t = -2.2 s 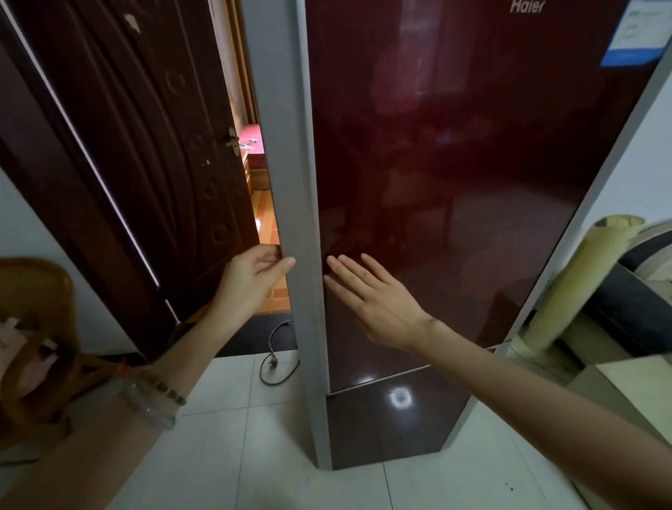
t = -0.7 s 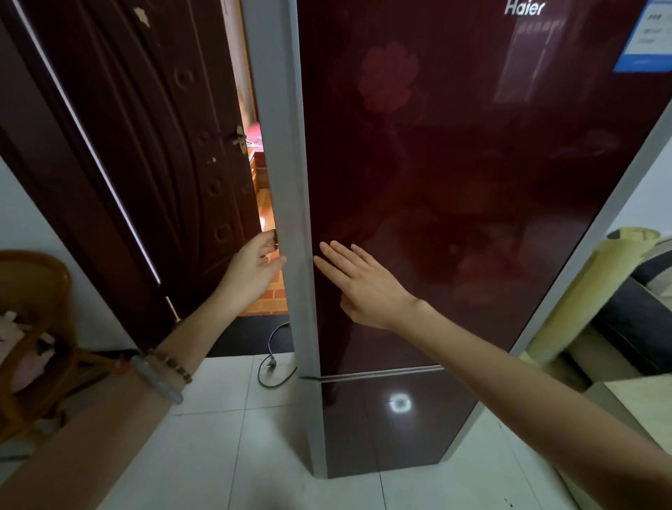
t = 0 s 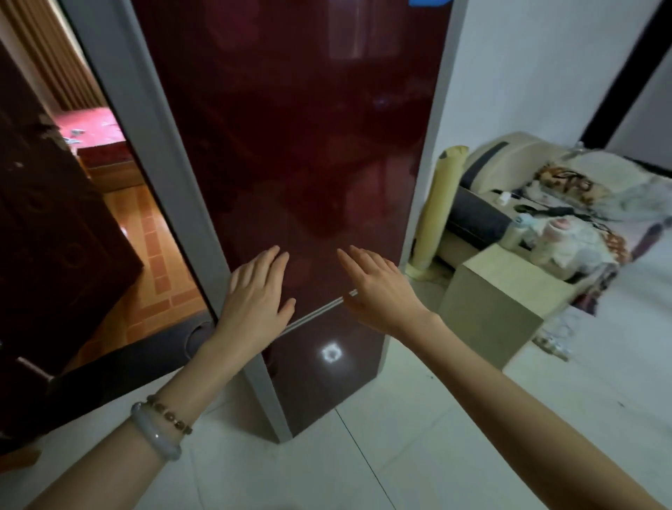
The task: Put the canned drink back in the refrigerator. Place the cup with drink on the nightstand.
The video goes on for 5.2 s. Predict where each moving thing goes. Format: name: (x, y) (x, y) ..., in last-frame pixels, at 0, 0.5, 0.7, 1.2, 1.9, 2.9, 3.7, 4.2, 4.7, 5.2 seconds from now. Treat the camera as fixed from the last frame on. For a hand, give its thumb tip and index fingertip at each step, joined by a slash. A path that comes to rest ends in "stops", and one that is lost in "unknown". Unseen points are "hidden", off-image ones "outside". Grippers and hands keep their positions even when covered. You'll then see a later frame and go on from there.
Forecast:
left hand: (291, 304)/(282, 258) (438, 368)/(449, 315) (506, 412)/(525, 360) outside outside unknown
right hand: (347, 295)/(340, 246) (494, 389)/(513, 336) (576, 458)/(606, 404) outside unknown

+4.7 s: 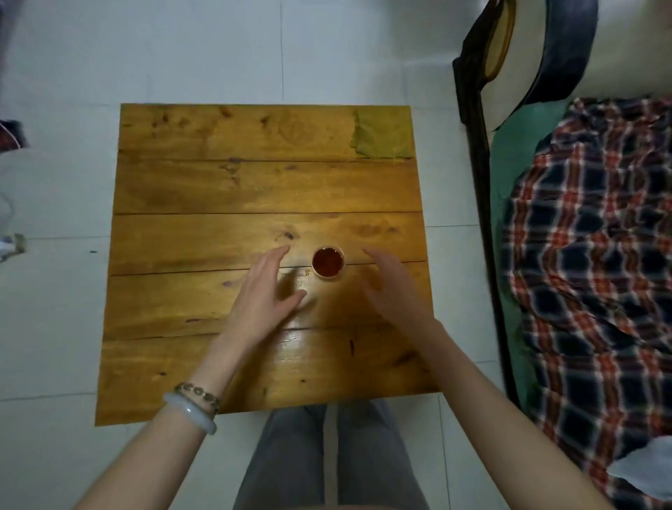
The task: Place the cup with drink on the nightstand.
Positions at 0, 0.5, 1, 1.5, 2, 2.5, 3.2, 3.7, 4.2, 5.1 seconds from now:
clear plastic cup of brown drink: (328, 263) (327, 264) (326, 263) (291, 277) (176, 395) outside outside hidden hidden hidden
left hand: (306, 291)/(287, 244) (337, 281)/(312, 247) (345, 269)/(318, 247) (319, 289)/(275, 262) (220, 408)/(137, 392) outside unknown
right hand: (366, 284)/(364, 246) (355, 272)/(347, 249) (354, 274)/(337, 256) (335, 285)/(304, 273) (241, 382)/(198, 370) outside outside unknown

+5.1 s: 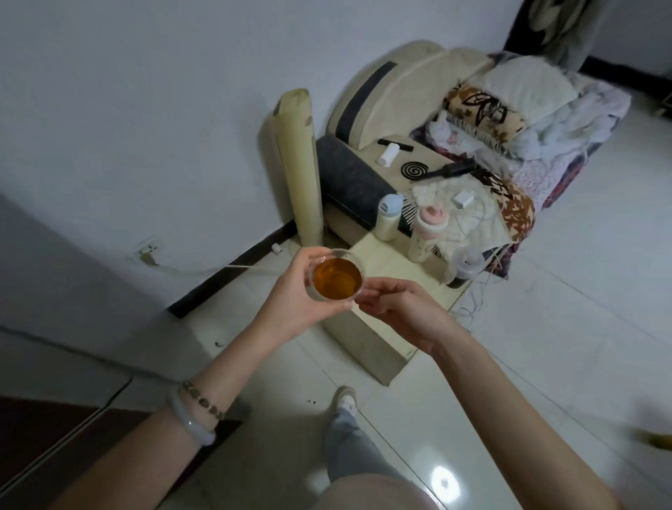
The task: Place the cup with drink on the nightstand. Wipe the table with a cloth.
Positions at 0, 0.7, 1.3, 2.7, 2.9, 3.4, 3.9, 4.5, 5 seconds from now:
clear plastic cup of brown drink: (336, 277) (398, 200) (399, 245) (396, 269) (396, 269) hidden hidden hidden hidden
left hand: (356, 305)/(335, 252) (399, 221)/(404, 180) (395, 260)/(408, 233) (383, 277)/(399, 252) (386, 266)/(411, 248) (432, 271)/(477, 254) (469, 400)/(551, 429) outside unknown
right hand: (372, 313)/(354, 290) (404, 233)/(403, 222) (403, 263)/(408, 255) (401, 291)/(413, 282) (415, 292)/(432, 281) (464, 310)/(508, 299) (453, 483)/outside outside unknown

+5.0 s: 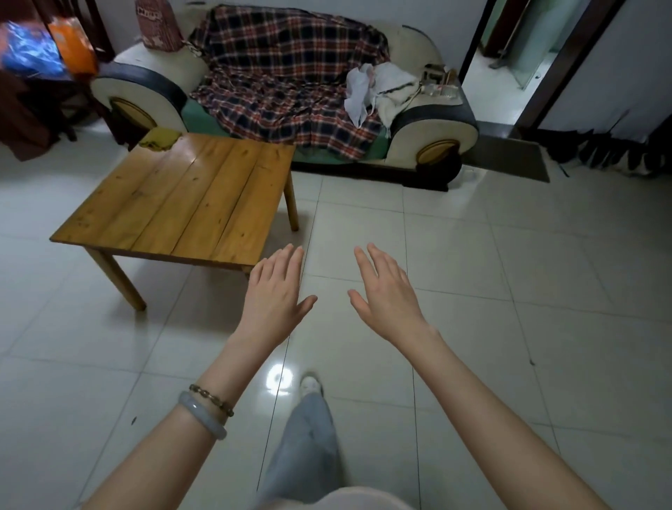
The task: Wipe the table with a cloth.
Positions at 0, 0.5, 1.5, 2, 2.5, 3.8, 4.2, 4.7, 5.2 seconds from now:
yellow-green cloth: (161, 139) (161, 139) (161, 139) (161, 139) (161, 139) (160, 136) (174, 146) (214, 150) (218, 179)
left hand: (310, 303)/(295, 253) (289, 166)/(277, 132) (267, 120)/(245, 103) (226, 113)/(201, 102) (192, 117)/(168, 110) (182, 166)/(168, 176) (209, 176)/(191, 184) (241, 180)/(212, 190) (261, 187)/(233, 201)
right hand: (351, 286)/(360, 244) (321, 150)/(327, 123) (279, 95)/(269, 78) (231, 81)/(218, 69) (193, 89)/(178, 81) (155, 144)/(144, 141) (179, 156)/(165, 158) (217, 158)/(203, 159) (222, 188)/(207, 190)

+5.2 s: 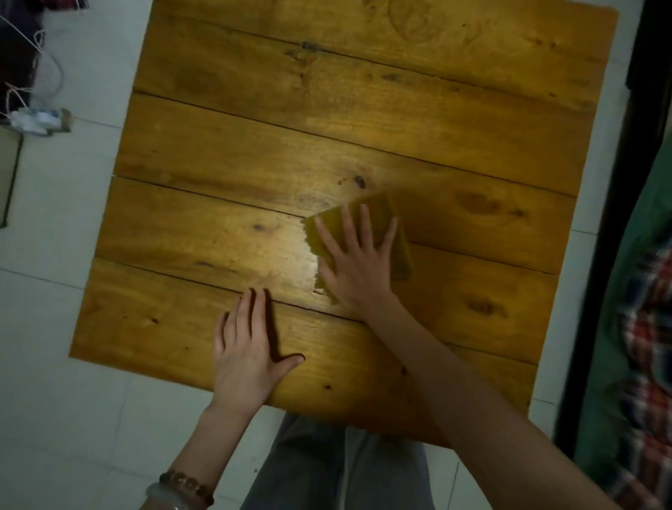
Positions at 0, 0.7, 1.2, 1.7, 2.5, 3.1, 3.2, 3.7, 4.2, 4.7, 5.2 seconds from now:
yellow-green cloth: (357, 244) (320, 245) (361, 243) (323, 203) (364, 270) (354, 244) (345, 281) (347, 172) (392, 208) (310, 245) (286, 232)
left hand: (306, 367)/(258, 295) (307, 365)/(257, 288) (301, 329)/(263, 253) (315, 323)/(270, 247) (314, 327)/(269, 247) (313, 328)/(267, 246) (313, 331)/(261, 249) (313, 328)/(255, 249) (311, 324)/(249, 253) (312, 324)/(236, 257) (313, 325)/(237, 259)
right hand: (319, 258)/(323, 220) (289, 277)/(274, 241) (334, 277)/(322, 238) (293, 225)/(286, 189) (332, 288)/(334, 246) (320, 268)/(319, 226) (316, 305)/(308, 263) (308, 179)/(314, 143) (356, 218)/(358, 186) (287, 283)/(268, 248) (267, 262)/(248, 234)

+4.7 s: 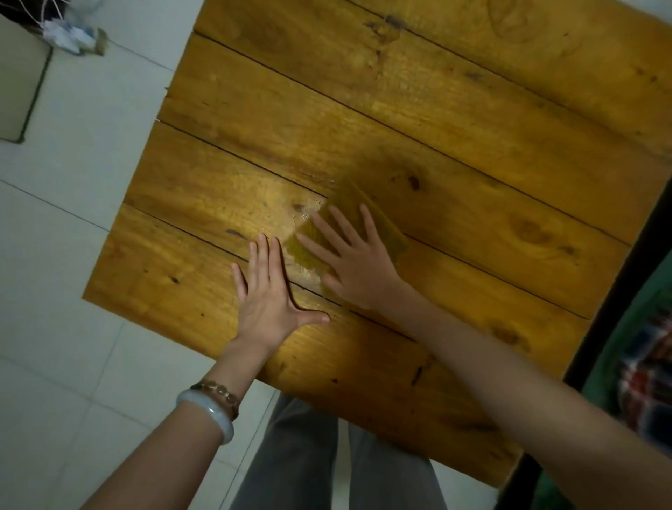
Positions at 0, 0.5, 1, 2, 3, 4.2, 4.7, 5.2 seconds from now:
yellow-green cloth: (346, 237) (329, 216) (353, 183) (419, 301) (432, 275) outside outside outside
left hand: (334, 318)/(271, 235) (335, 319)/(271, 236) (337, 318)/(272, 236) (335, 321)/(272, 235) (341, 292)/(298, 228) (574, 106)/(564, 92) (650, 37)/(638, 17) (623, 96)/(623, 44)
right hand: (316, 272)/(303, 232) (300, 246)/(285, 212) (313, 209)/(302, 170) (373, 287)/(392, 253) (423, 261)/(436, 241) (667, 132)/(661, 130) outside outside

